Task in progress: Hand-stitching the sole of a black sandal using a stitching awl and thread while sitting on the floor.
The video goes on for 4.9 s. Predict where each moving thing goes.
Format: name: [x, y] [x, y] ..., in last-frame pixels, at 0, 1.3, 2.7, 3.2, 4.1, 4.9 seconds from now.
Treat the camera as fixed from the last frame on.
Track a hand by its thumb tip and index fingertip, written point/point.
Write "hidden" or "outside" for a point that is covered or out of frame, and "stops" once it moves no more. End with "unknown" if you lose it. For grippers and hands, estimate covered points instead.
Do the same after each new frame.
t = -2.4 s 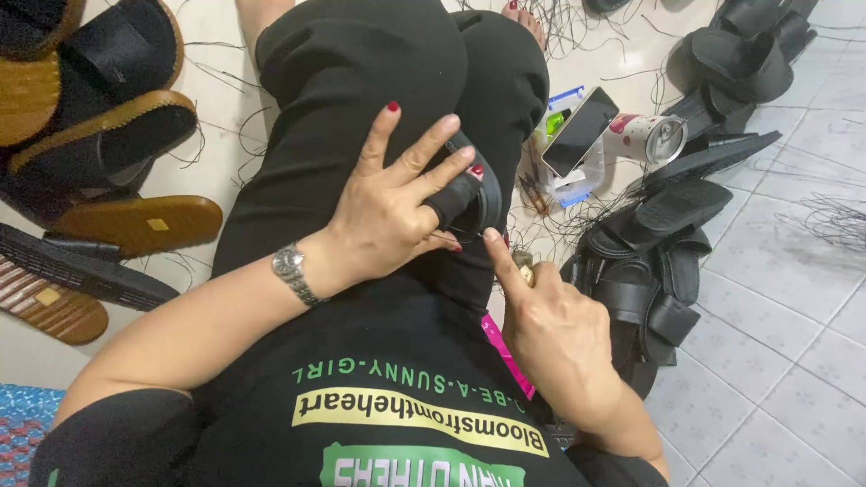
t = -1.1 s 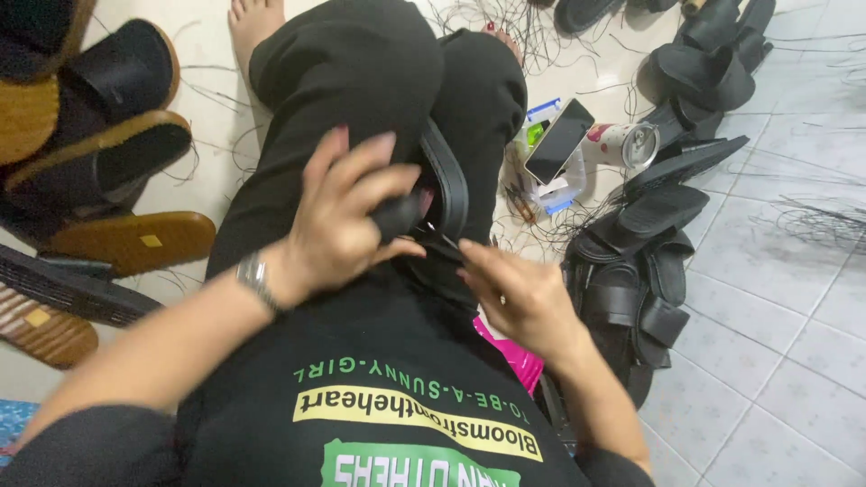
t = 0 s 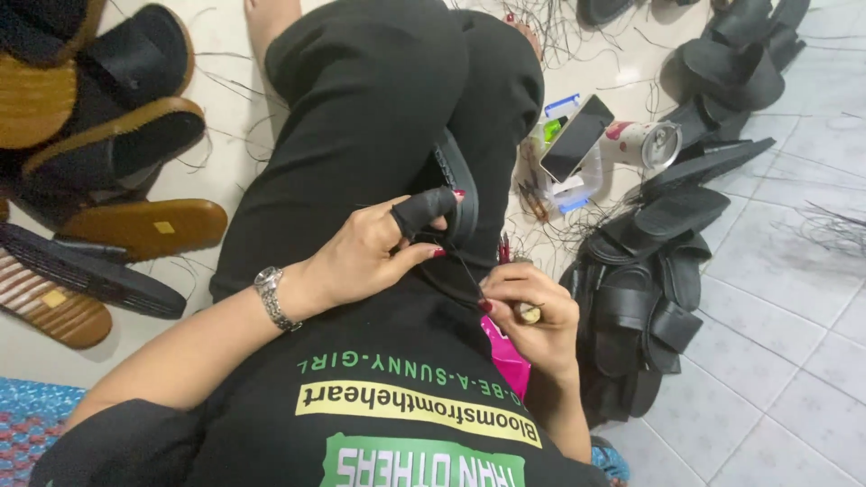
wooden-handled stitching awl: [525, 311] [808, 348] [500, 265] [503, 269] [473, 258] [473, 266]
black stitching thread: [463, 265] [409, 223] [370, 208] [440, 246] [428, 248] [434, 252]
left hand: [432, 250]/[441, 218] [104, 67]/[72, 84] [107, 86]/[71, 110] [431, 249]/[410, 220] [421, 244]/[417, 213] [418, 261]/[416, 254]
right hand: [478, 301]/[481, 295] [811, 303]/[840, 311] [494, 280]/[474, 239] [499, 285]/[472, 239] [482, 283]/[460, 250] [474, 274]/[462, 253]

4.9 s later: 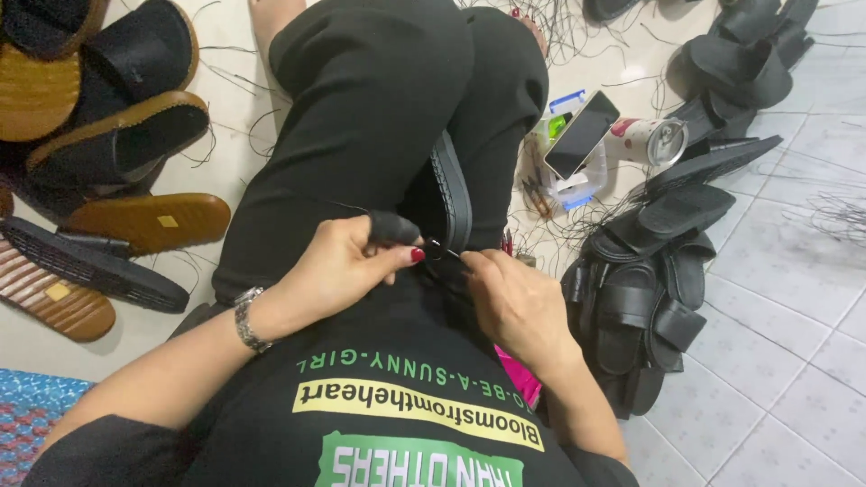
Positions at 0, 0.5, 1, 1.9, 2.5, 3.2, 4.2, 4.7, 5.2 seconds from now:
black slide sandal: [451, 189] [439, 191] [444, 193] [434, 193] [434, 193] [434, 193] [474, 128] [456, 127] [456, 127]
wooden-handled stitching awl: [474, 265] [528, 327] [508, 310] [795, 338] [475, 282] [501, 236] [566, 217] [475, 336] [509, 266]
black stitching thread: [433, 252] [443, 266] [440, 278] [405, 235] [433, 256] [445, 244] [457, 262] [466, 275] [403, 236]
left hand: [417, 262]/[415, 254] [419, 260]/[429, 220] [424, 259]/[429, 217] [157, 94]/[112, 90] [404, 222]/[368, 240] [414, 189]/[427, 207] [488, 286]/[484, 216] [418, 271]/[426, 224] [319, 184]/[249, 133]
right hand: [474, 273]/[462, 252] [496, 328]/[498, 281] [460, 315]/[464, 311] [796, 303]/[814, 311] [440, 270]/[438, 277] [461, 221]/[464, 215] [516, 213]/[533, 168] [455, 323]/[445, 307] [503, 280]/[482, 243]

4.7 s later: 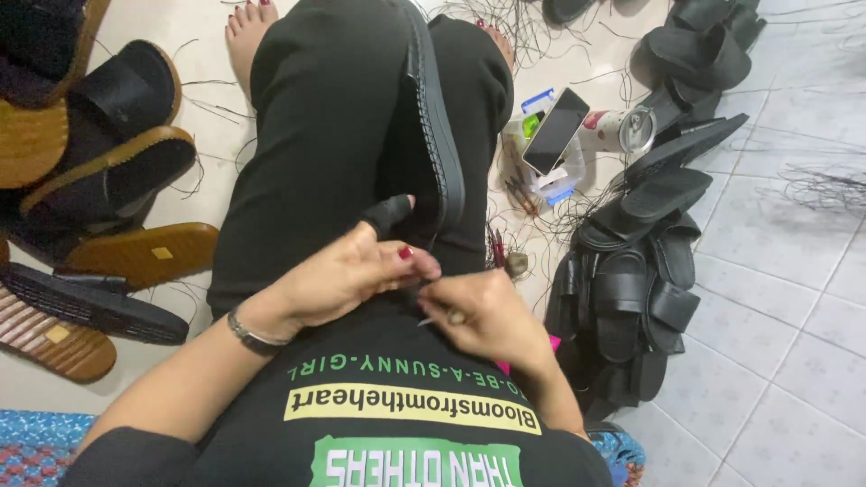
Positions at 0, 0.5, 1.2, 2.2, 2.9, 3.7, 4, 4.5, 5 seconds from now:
black slide sandal: [428, 122] [428, 122] [422, 115] [411, 123] [410, 118] [404, 123] [404, 122] [412, 119] [412, 119]
wooden-handled stitching awl: [453, 317] [482, 248] [479, 255] [456, 261] [453, 250] [487, 296] [483, 288] [483, 273] [708, 283]
black stitching thread: [432, 249] [373, 219] [394, 237] [394, 237] [389, 221] [424, 256] [421, 256] [427, 246] [355, 211]
left hand: [396, 258]/[403, 214] [297, 181]/[229, 137] [421, 240]/[407, 199] [406, 257]/[399, 198] [377, 265]/[396, 251] [401, 243]/[405, 206] [407, 243]/[404, 212] [402, 236]/[379, 249] [163, 99]/[123, 138]
right hand: [434, 306]/[424, 290] [479, 262]/[454, 226] [475, 277]/[453, 229] [457, 270]/[447, 244] [440, 260]/[438, 239] [450, 295]/[448, 278] [442, 294]/[444, 292] [457, 280]/[450, 274] [697, 254]/[711, 251]

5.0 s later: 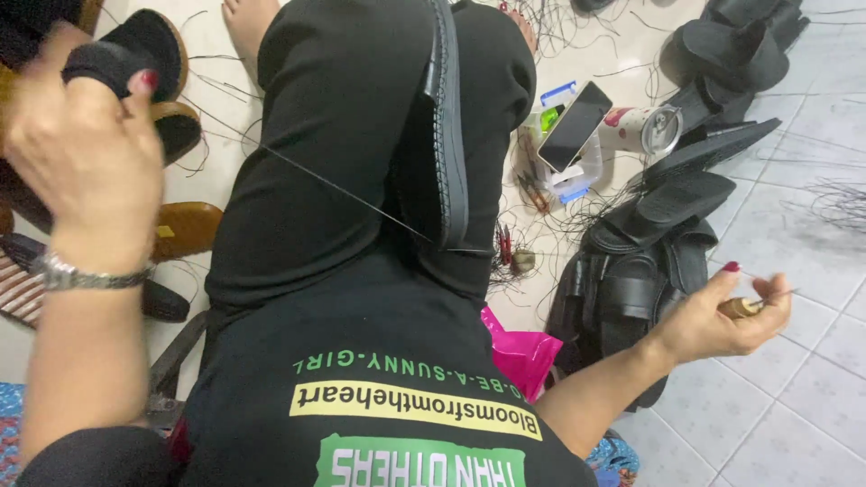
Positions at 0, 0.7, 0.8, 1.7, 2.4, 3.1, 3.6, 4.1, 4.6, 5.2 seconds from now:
wooden-handled stitching awl: [744, 307] [487, 265] [485, 258] [500, 260] [488, 263] [471, 259] [471, 257] [530, 322] [502, 306] [499, 286]
black stitching thread: [379, 211] [446, 237] [442, 229] [409, 234] [436, 248] [429, 242] [433, 250] [462, 269] [450, 269] [444, 262]
left hand: [177, 75]/[133, 115] [424, 200]/[427, 218] [423, 187]/[434, 203] [395, 243]/[374, 149] [430, 241]/[428, 205] [429, 239]/[418, 202] [411, 255]/[421, 253] [417, 271]/[432, 242] [426, 250]/[428, 217] [420, 253]/[412, 252]
right hand: [734, 274]/[752, 274] [448, 246]/[448, 260] [446, 236]/[448, 248] [490, 278]/[467, 235] [490, 284]/[458, 242] [464, 272]/[454, 241] [471, 267]/[461, 247] [526, 334]/[488, 274] [457, 299]/[459, 293] [468, 297]/[462, 296]

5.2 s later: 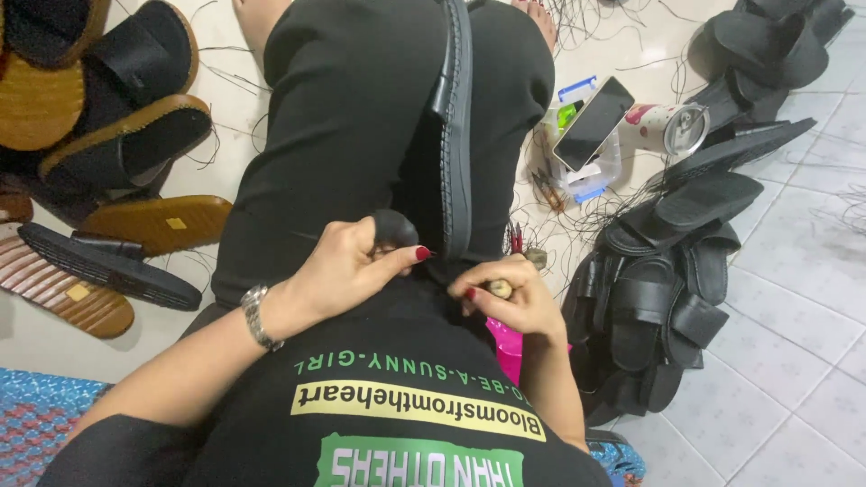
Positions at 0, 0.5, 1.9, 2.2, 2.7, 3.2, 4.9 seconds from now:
wooden-handled stitching awl: [499, 288] [729, 305] [497, 266] [494, 264] [480, 268] [459, 261] [499, 301]
black stitching thread: [444, 264] [381, 218] [356, 206] [399, 238] [431, 251] [424, 251] [444, 274]
left hand: [419, 256]/[411, 254] [199, 120]/[165, 155] [146, 119]/[123, 159] [372, 227]/[331, 177] [429, 244]/[410, 221] [419, 256]/[405, 226] [419, 255]/[418, 228]
right hand: [468, 299]/[462, 298] [721, 271]/[735, 274] [495, 292]/[468, 246] [493, 282]/[462, 238] [489, 289]/[453, 246] [459, 280]/[445, 247] [455, 310]/[459, 309]

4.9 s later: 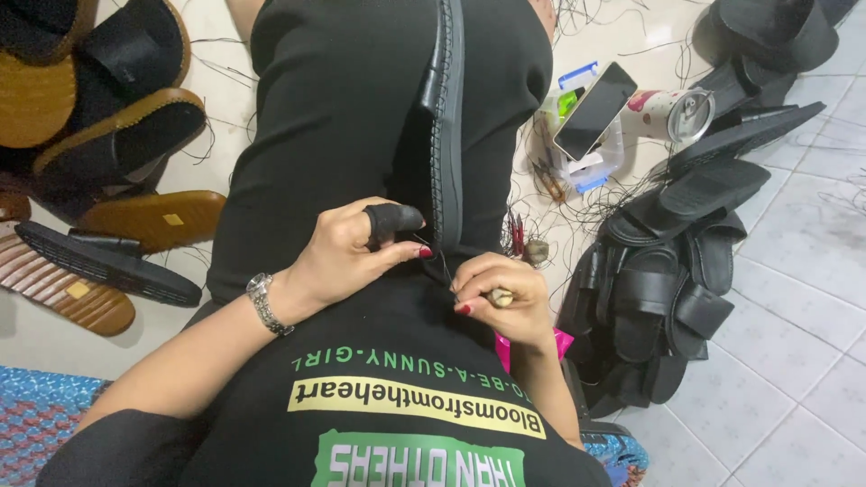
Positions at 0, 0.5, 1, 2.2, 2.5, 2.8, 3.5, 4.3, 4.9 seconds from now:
black slide sandal: [441, 124] [442, 130] [442, 130] [442, 130] [442, 130] [450, 126] [449, 101] [465, 129] [451, 121]
wooden-handled stitching awl: [499, 296] [520, 276] [761, 313] [432, 330] [492, 262] [496, 259] [475, 255] [473, 259] [482, 274]
black stitching thread: [444, 268] [460, 257] [378, 218] [415, 257] [364, 223] [427, 250] [432, 253] [437, 256] [439, 265]
left hand: [419, 248]/[418, 221] [425, 247]/[415, 248] [193, 113]/[146, 126] [355, 227]/[369, 242] [159, 124]/[92, 92] [425, 264]/[414, 209] [443, 256]/[417, 214] [415, 256]/[418, 237] [430, 253]/[418, 230]
right hand: [454, 305]/[458, 304] [487, 280]/[483, 278] [749, 281]/[771, 288] [430, 343]/[410, 312] [488, 279]/[462, 238] [495, 276]/[458, 234] [470, 258]/[444, 240] [473, 265]/[465, 249] [499, 300]/[454, 248]

